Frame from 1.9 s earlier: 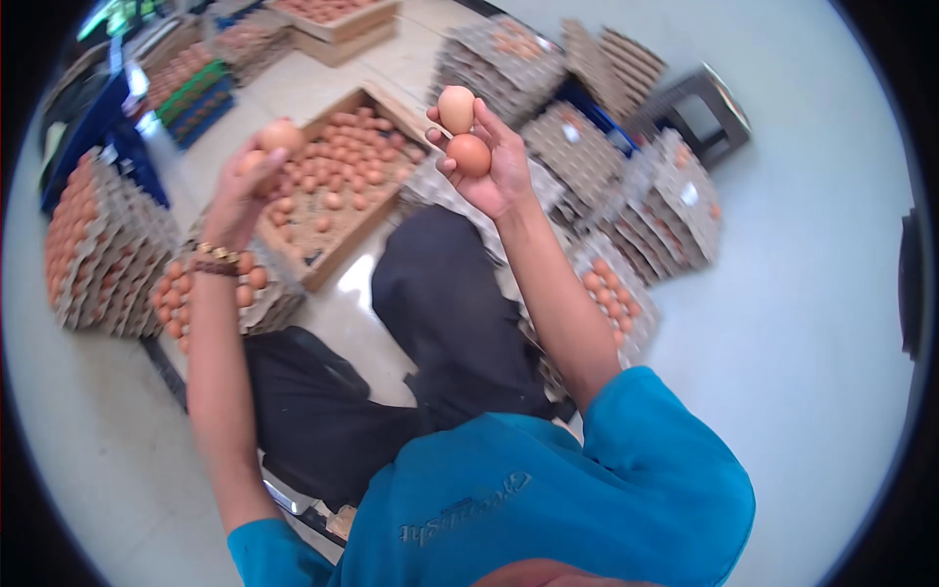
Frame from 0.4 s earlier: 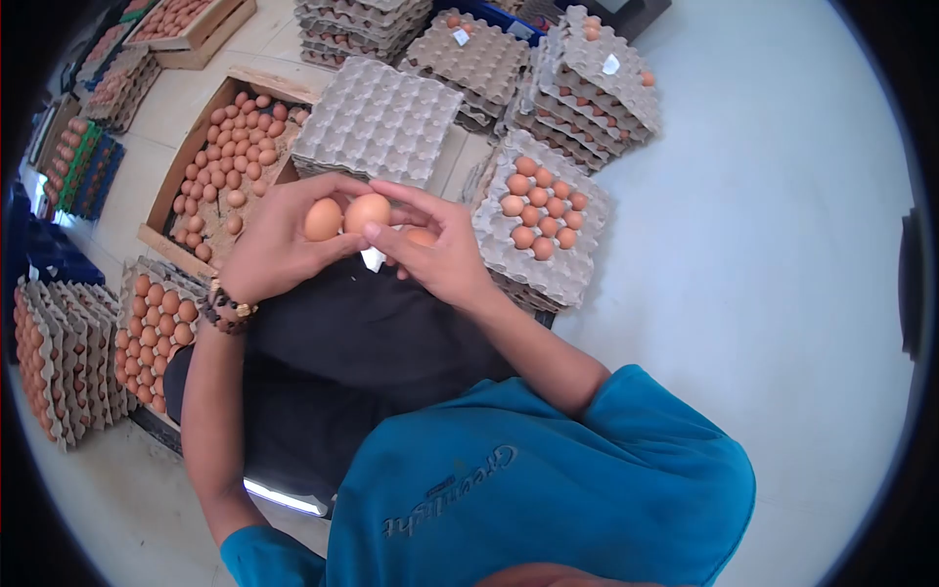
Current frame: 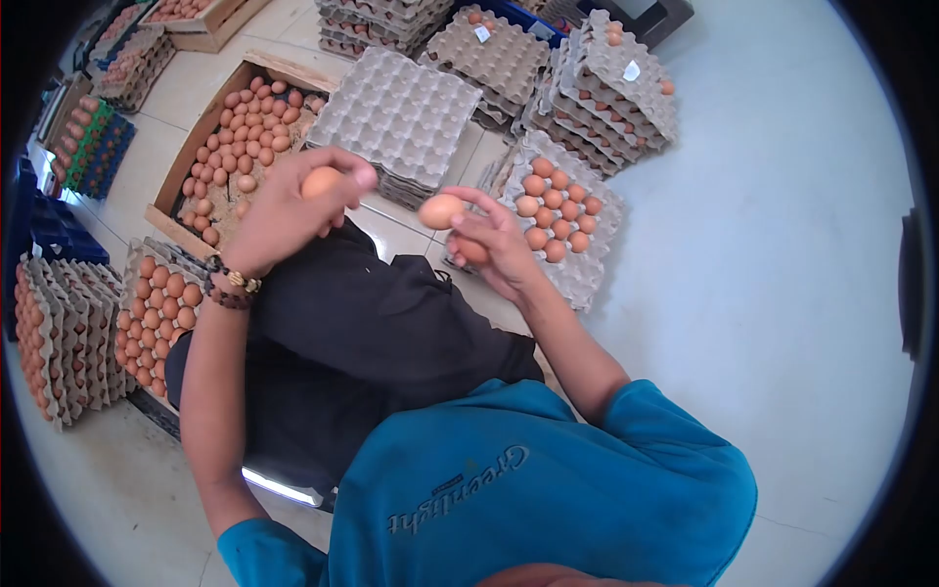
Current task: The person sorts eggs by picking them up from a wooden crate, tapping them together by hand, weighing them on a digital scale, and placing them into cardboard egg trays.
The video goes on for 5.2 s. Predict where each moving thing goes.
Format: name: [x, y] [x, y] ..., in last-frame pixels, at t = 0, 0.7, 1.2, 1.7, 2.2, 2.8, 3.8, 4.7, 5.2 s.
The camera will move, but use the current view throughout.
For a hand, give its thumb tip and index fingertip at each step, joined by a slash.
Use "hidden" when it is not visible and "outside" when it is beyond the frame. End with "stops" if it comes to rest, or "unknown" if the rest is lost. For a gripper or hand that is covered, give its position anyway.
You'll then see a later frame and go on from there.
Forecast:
light brown egg: [440, 211] [515, 225] stops
brown egg: [321, 185] [319, 165] [364, 200] [525, 246] [507, 247] stops
dark brown egg: [471, 247] [540, 222] [410, 223] [540, 265] [548, 267] [540, 258] hidden hidden hidden
left hand: [363, 176]/[367, 178] [286, 117]/[344, 135] [367, 225]/[371, 151] [373, 236]/[380, 171] [378, 231]/[386, 174] [376, 225]/[382, 178] [219, 281]/[212, 191] [221, 281]/[228, 240] [236, 289]/[228, 241]
right hand: [456, 218]/[447, 195] [518, 217]/[524, 213] [359, 213]/[361, 193] [511, 253]/[528, 235] [552, 244]/[539, 247] [534, 266]/[545, 247] [300, 90]/[289, 76] [304, 143]/[312, 113] [290, 145]/[310, 129]

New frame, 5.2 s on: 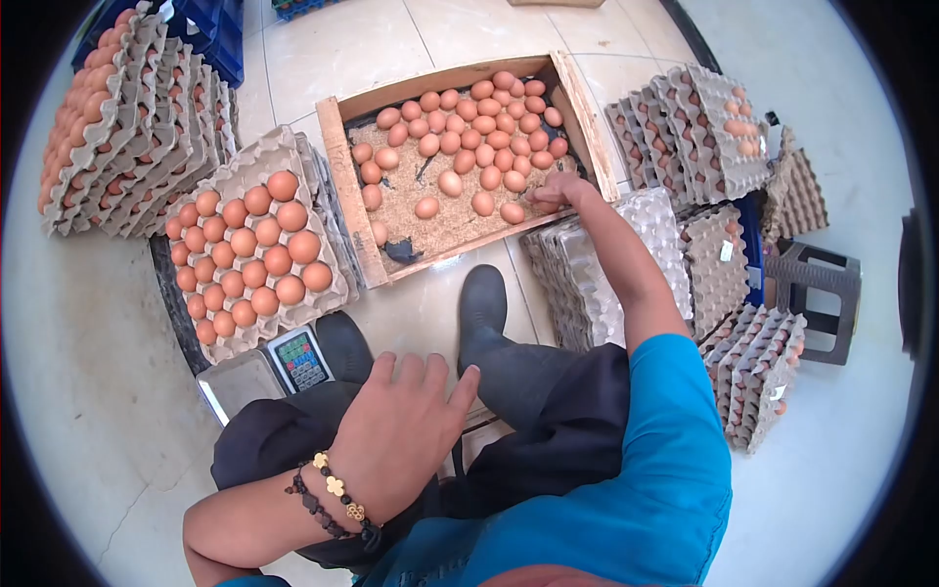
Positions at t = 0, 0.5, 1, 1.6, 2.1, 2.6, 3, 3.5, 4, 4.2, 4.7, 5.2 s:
light brown egg: [512, 213] [512, 213] [513, 212] [513, 214] [539, 188] [584, 329] [703, 400] [696, 498] [631, 503] stops
pale brown egg: hidden hidden hidden hidden [547, 200] [535, 297] [622, 351] [688, 497] [663, 504] [654, 506] [636, 510] [630, 509]
brown egg: hidden hidden hidden hidden [511, 177] [503, 259] [431, 215] [450, 182] [466, 193] [453, 179] [443, 171] [590, 346]
left hand: [437, 437]/[463, 375] [442, 436]/[462, 374] [445, 442]/[462, 380] [462, 439]/[478, 383] [452, 412]/[464, 350] [505, 324]/[515, 194] [473, 260]/[465, 185] [457, 200]/[455, 157] [475, 212]/[471, 172] [453, 196]/[454, 161] [444, 190]/[443, 153] [595, 380]/[599, 303]
right hand: [528, 201]/[551, 197] [527, 214]/[544, 209] [521, 217]/[532, 211] [508, 222]/[520, 211] [511, 180]/[515, 192] [527, 227]/[497, 275] [698, 254]/[654, 328] [709, 473]/[695, 474] [619, 499]/[623, 504] [622, 498]/[625, 505] [636, 506]/[631, 504] [628, 510]/[639, 503]

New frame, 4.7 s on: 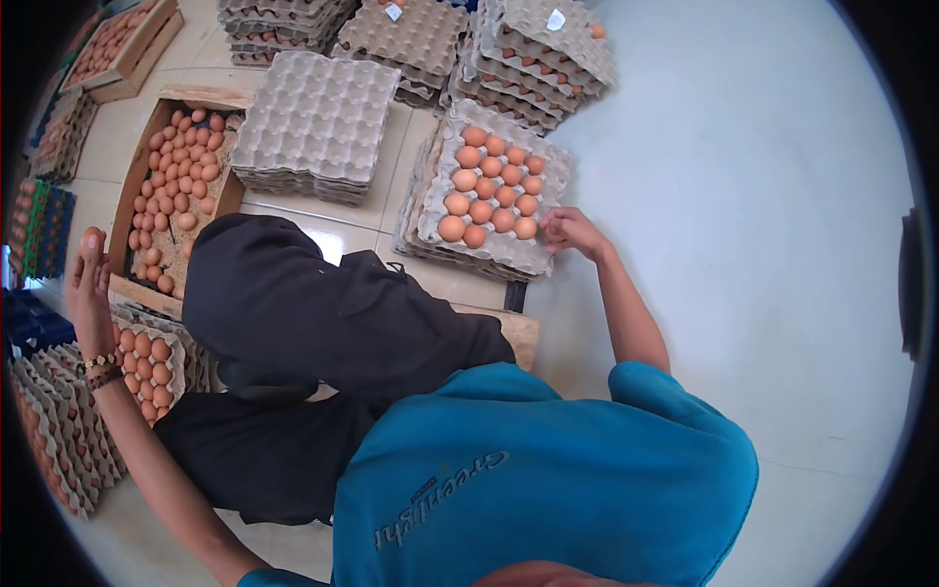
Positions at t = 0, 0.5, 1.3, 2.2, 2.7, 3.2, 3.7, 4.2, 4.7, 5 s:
brown egg: [91, 242] [121, 219] [392, 214] hidden hidden hidden hidden hidden hidden hidden
brown egg: hidden hidden hidden hidden hidden hidden [168, 174] [271, 149] [245, 206] [64, 307]
light brown egg: hidden hidden hidden hidden hidden hidden [171, 180] [292, 169] [265, 210] [55, 333]
left hand: [88, 248]/[93, 235] [115, 228]/[121, 201] [286, 255]/[257, 188] [111, 271]/[104, 257] [125, 317]/[120, 307] [130, 313]/[121, 300] [133, 305]/[124, 291] [152, 273]/[150, 255] [243, 239]/[237, 170] [76, 314]/[63, 278]
right hand: [547, 226]/[545, 229] [550, 236]/[552, 220] [385, 239]/[386, 195] [323, 158]/[316, 144] [208, 183]/[200, 177] [187, 195]/[194, 180] [166, 171]/[172, 174] [283, 160]/[268, 131] [250, 217]/[251, 177] [67, 275]/[74, 242]

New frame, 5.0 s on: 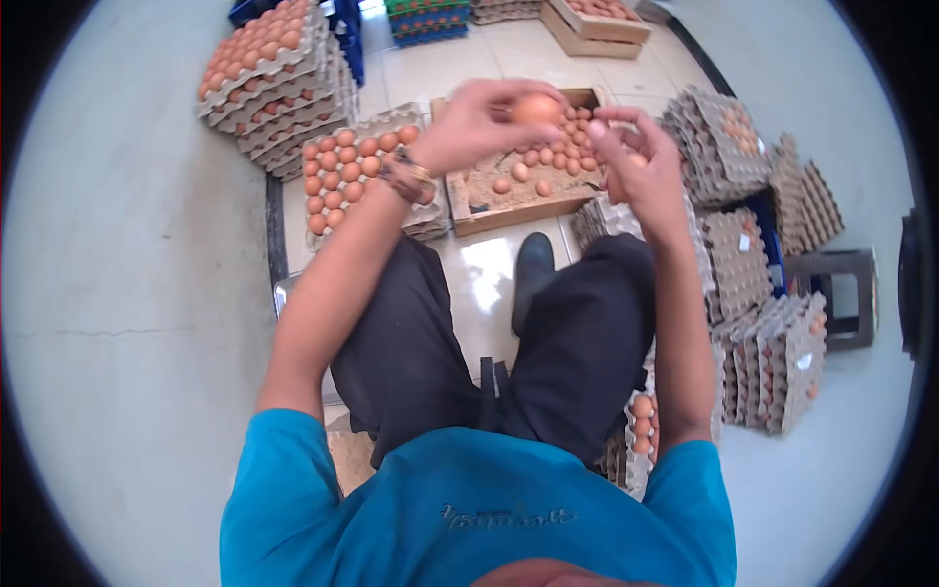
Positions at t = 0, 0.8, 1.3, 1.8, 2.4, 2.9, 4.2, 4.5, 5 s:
brown egg: [536, 113] [361, 130] hidden hidden hidden hidden [366, 130] stops
light brown egg: [631, 166] [594, 91] [706, 220] [712, 387] [709, 448] [723, 432] hidden hidden hidden
brown egg: hidden hidden hidden hidden hidden hidden hidden [572, 136] [537, 122]
brown egg: hidden hidden hidden hidden hidden hidden hidden [581, 139] [563, 119]
brown egg: hidden hidden hidden hidden hidden hidden hidden [578, 151] [560, 141]
left hand: [545, 135]/[555, 105] [367, 127]/[364, 124] [442, 129]/[452, 113] [549, 207]/[565, 193] [518, 198]/[533, 184] [533, 207]/[541, 191] [496, 187]/[504, 165] [504, 185]/[509, 167] [533, 133]/[543, 105]
right hand: [594, 130]/[598, 122] [643, 92]/[614, 98] [705, 215]/[684, 187] [716, 393]/[708, 369] [710, 449]/[714, 450] [733, 310]/[739, 299] [567, 166]/[574, 152] [576, 132]/[569, 131] [567, 112]/[521, 112]

